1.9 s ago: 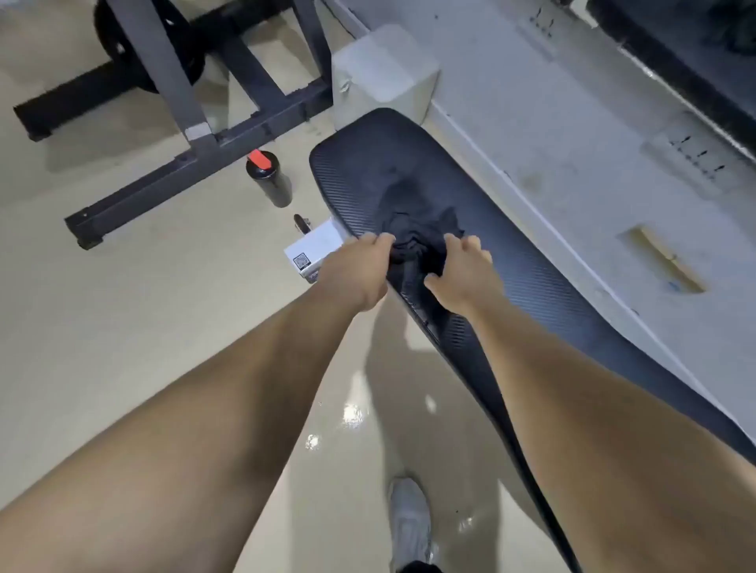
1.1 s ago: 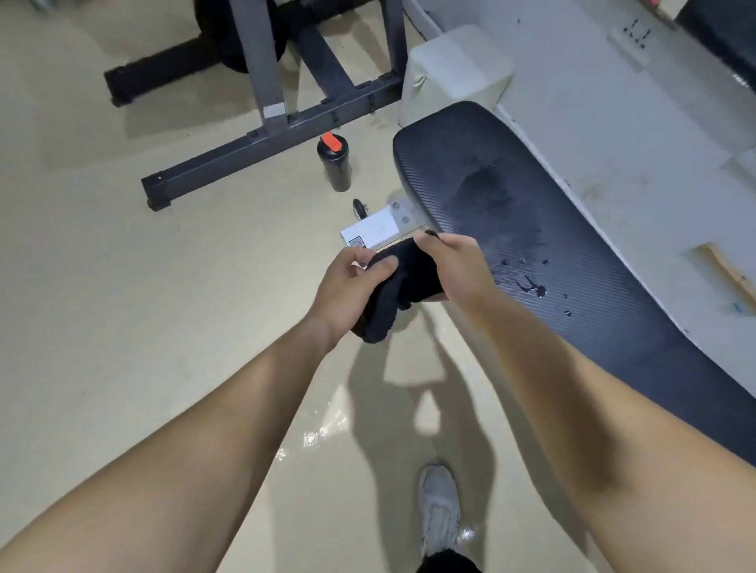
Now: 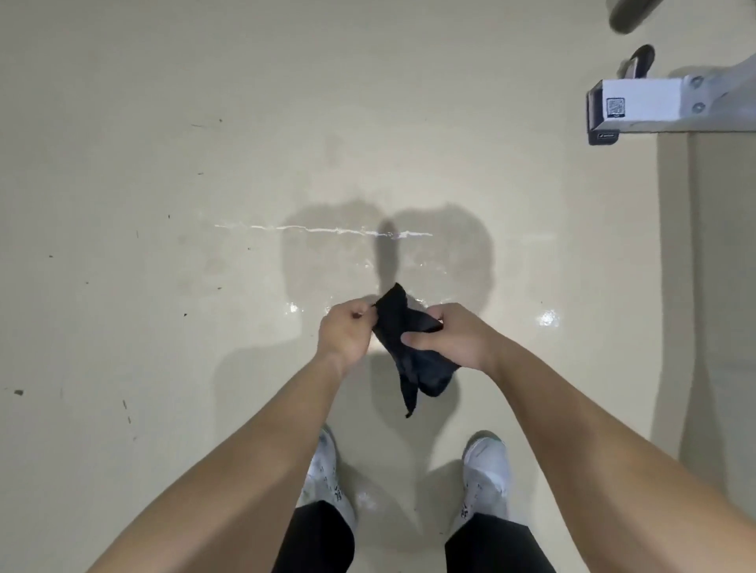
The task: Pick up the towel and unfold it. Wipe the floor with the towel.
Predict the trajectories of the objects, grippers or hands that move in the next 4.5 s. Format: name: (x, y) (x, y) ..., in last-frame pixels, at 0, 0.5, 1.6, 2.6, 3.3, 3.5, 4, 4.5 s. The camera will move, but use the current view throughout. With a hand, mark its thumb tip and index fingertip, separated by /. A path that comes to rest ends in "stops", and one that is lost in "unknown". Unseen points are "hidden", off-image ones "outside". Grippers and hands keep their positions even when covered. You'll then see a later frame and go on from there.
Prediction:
dark navy towel: (410, 345) (423, 309) (454, 231) (368, 313) (326, 219) (356, 253) (299, 290) (327, 317)
left hand: (369, 316)/(382, 323) (405, 306)/(401, 299) (447, 232)/(443, 208) (360, 324)/(346, 304) (320, 225)/(304, 208) (351, 264)/(337, 245) (290, 288)/(272, 273) (321, 320)/(313, 312)
right hand: (405, 337)/(421, 341) (438, 310)/(436, 308) (459, 242)/(472, 218) (375, 319)/(374, 292) (333, 221)/(330, 195) (362, 258)/(363, 231) (304, 290)/(294, 268) (335, 320)/(331, 305)

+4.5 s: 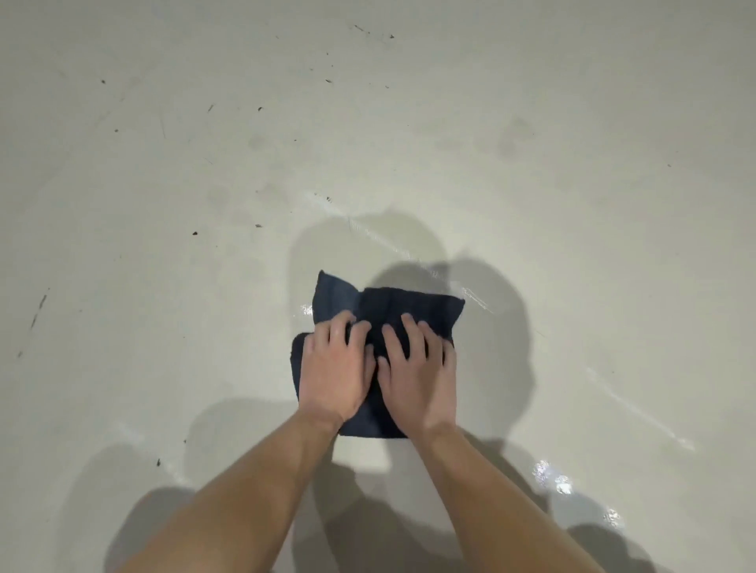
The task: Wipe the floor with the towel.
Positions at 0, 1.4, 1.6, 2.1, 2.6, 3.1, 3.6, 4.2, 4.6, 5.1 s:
dark navy towel: (376, 352) (481, 173) (491, 133) (447, 211) (437, 208) (317, 181) (278, 325) (269, 246) (374, 398) (291, 341)
left hand: (364, 351)/(359, 332) (475, 147)/(474, 118) (486, 104)/(488, 78) (441, 192)/(444, 159) (433, 190)/(434, 156) (304, 159)/(301, 130) (263, 318)/(253, 281) (252, 231)/(241, 201) (366, 388)/(348, 346) (270, 331)/(249, 300)
right hand: (384, 364)/(391, 338) (487, 163)/(508, 131) (498, 120)/(519, 90) (457, 200)/(481, 173) (444, 193)/(461, 163) (327, 168)/(338, 136) (283, 315)/(286, 277) (269, 229)/(274, 195) (385, 386)/(389, 343) (301, 328)/(314, 285)

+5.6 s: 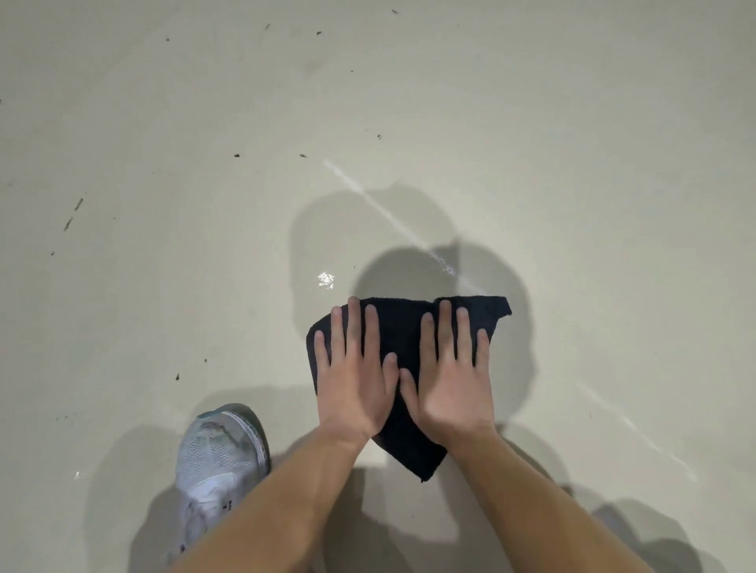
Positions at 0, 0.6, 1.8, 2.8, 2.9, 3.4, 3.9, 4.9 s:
dark navy towel: (402, 369) (588, 352) outside (564, 516) (611, 506) (563, 473) (380, 311) outside
left hand: (385, 353)/(363, 312) (593, 329)/(606, 284) outside (570, 500)/(623, 498) (620, 490)/(670, 481) (556, 459)/(582, 420) (370, 292)/(367, 252) outside
right hand: (409, 369)/(434, 322) (600, 358)/(660, 348) outside (558, 528)/(612, 540) (619, 520)/(676, 529) (568, 485)/(613, 465) (390, 310)/(408, 274) outside

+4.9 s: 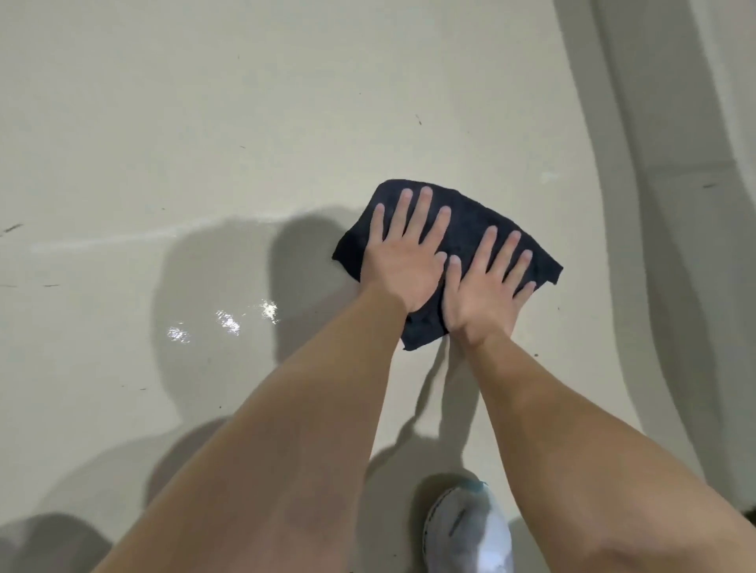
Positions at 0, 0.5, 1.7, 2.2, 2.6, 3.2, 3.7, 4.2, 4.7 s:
dark navy towel: (444, 258) (419, 302) (81, 424) outside outside outside outside outside outside
left hand: (441, 246)/(438, 202) (418, 286)/(430, 243) (54, 437)/outside outside outside outside outside outside outside
right hand: (459, 259)/(497, 235) (425, 315)/(465, 287) (92, 428)/(97, 356) outside outside outside outside outside outside

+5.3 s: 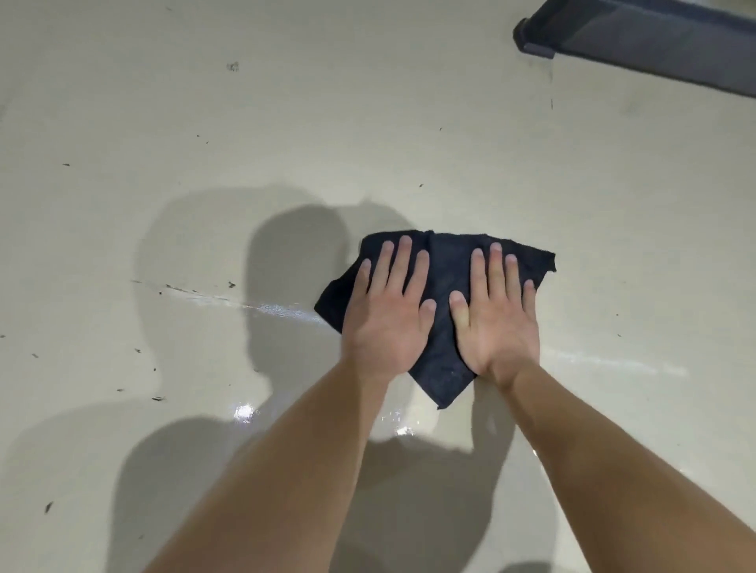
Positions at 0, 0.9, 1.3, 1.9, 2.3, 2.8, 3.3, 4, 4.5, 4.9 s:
dark navy towel: (441, 305) (630, 382) (587, 331) (683, 410) (475, 409) (383, 427) (530, 412) outside (686, 458) outside
left hand: (425, 302)/(414, 257) (627, 369)/(628, 326) (584, 308)/(590, 269) (679, 390)/(684, 346) (464, 396)/(467, 344) (375, 406)/(385, 352) (518, 403)/(499, 352) outside (684, 456)/(676, 404) outside/(569, 525)
right hand: (463, 292)/(485, 254) (652, 377)/(683, 351) (616, 328)/(642, 298) (709, 410)/(738, 390) (499, 399)/(530, 362) (395, 431)/(417, 382) (565, 402)/(566, 354) outside (703, 448)/(722, 406) outside/(628, 551)

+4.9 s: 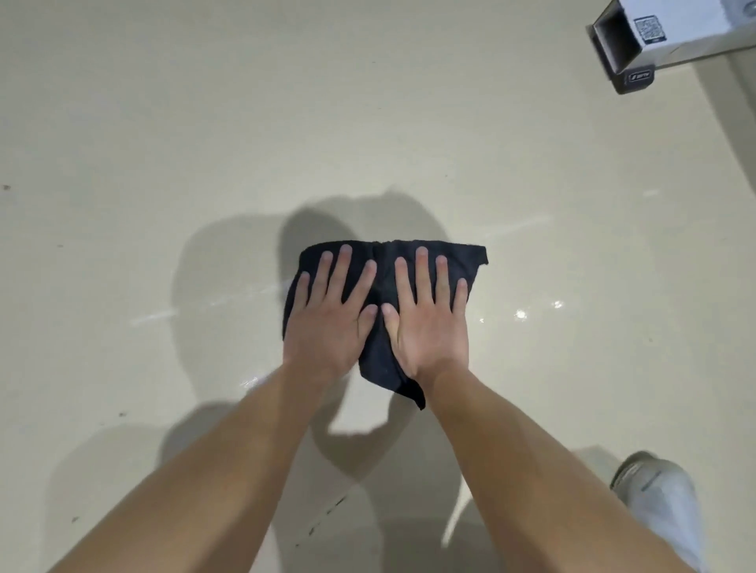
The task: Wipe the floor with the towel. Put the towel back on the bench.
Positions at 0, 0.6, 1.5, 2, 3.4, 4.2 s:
dark navy towel: (380, 307) (309, 397) (498, 433) (428, 284) (475, 446) outside
left hand: (369, 305)/(363, 261) (302, 384)/(296, 335) (488, 444)/(471, 397) (416, 286)/(397, 248) (447, 409)/(474, 387) (680, 373)/(680, 355)
right hand: (391, 302)/(409, 260) (318, 390)/(335, 343) (512, 416)/(515, 370) (444, 272)/(449, 231) (554, 434)/(503, 394) outside

